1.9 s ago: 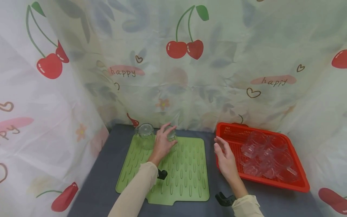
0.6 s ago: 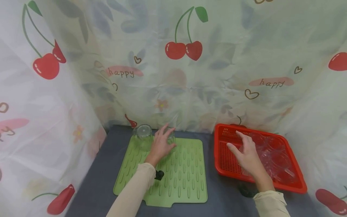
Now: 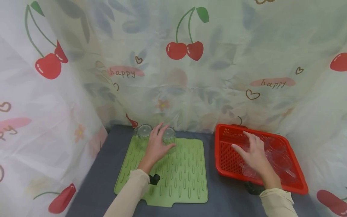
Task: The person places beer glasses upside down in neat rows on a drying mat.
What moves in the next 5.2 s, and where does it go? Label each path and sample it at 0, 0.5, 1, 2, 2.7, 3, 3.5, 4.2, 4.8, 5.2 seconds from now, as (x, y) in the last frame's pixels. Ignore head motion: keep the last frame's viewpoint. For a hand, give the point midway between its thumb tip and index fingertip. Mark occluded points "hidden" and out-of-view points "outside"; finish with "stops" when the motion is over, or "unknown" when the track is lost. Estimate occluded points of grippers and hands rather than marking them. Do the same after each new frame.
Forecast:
clear glass beer mug: (252, 169) (252, 169) (252, 169) (252, 169) (252, 169) (252, 169) (253, 166) (249, 165) (250, 164) (251, 162)
left hand: (173, 134) (164, 139) (154, 148) (143, 157) stops
right hand: (236, 138) (244, 137) (244, 144) (244, 151) (245, 155) (247, 154) (249, 156) (243, 156) (247, 156) (250, 154)

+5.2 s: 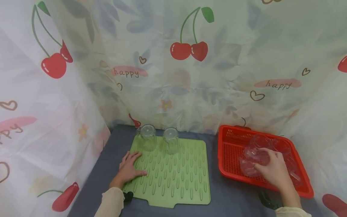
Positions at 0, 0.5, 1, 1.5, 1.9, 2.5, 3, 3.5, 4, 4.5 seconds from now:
clear glass beer mug: (255, 163) (253, 158) (248, 153) (240, 149) (234, 149) (226, 150) (218, 151) (207, 152) (200, 155) (198, 155)
right hand: (254, 156) (254, 150) (252, 146) (248, 142) (244, 141) (240, 141) (231, 141) (221, 142) (215, 142) (214, 143)

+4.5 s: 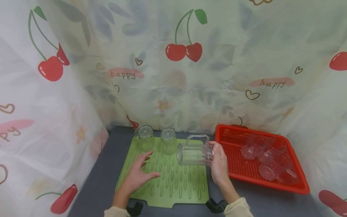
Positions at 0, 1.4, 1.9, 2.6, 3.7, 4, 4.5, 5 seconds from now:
clear glass beer mug: (195, 154) (188, 158) (188, 160) (189, 159) (189, 150) (191, 145) (190, 140) (192, 140)
left hand: (158, 159) (187, 157) (189, 158) (190, 157) (194, 145) (196, 143) (196, 138) (201, 138)
right hand: (210, 142) (202, 145) (201, 147) (200, 148) (209, 149) (217, 148) (225, 147) (231, 144)

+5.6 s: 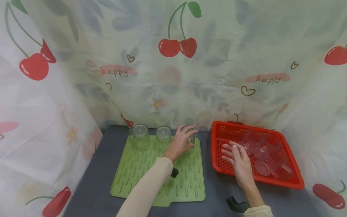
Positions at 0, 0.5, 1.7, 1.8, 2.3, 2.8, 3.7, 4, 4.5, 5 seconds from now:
left hand: (197, 137) (198, 138) (193, 139) (192, 140) (183, 145) (172, 147) (148, 155) (142, 156) (138, 161) (138, 164)
right hand: (227, 142) (227, 143) (231, 138) (232, 138) (236, 138) (239, 134) (240, 130) stops

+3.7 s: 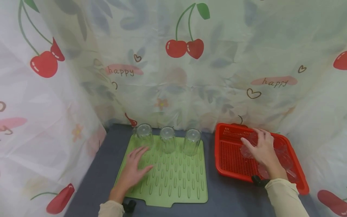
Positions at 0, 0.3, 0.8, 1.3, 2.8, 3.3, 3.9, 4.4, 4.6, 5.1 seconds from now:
clear glass beer mug: (251, 146) (251, 146) (251, 146) (251, 146) (246, 148) (246, 147) (244, 147) (244, 148) (244, 147) (245, 144)
left hand: (151, 154) (145, 156) (141, 161) stops
right hand: (245, 133) (245, 132) (245, 134) (246, 134) (245, 140) (244, 140) (241, 141) (243, 141) (244, 140) (246, 139)

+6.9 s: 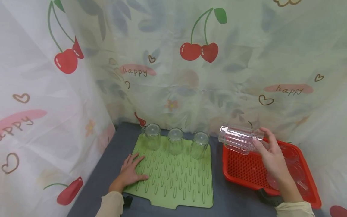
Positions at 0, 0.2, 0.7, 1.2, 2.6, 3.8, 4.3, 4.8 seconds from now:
clear glass beer mug: (241, 138) (238, 138) (229, 141) (216, 144) (180, 156) (173, 164) (170, 164) (168, 164)
right hand: (253, 131) (251, 131) (241, 134) (228, 136) (193, 144) (185, 151) stops

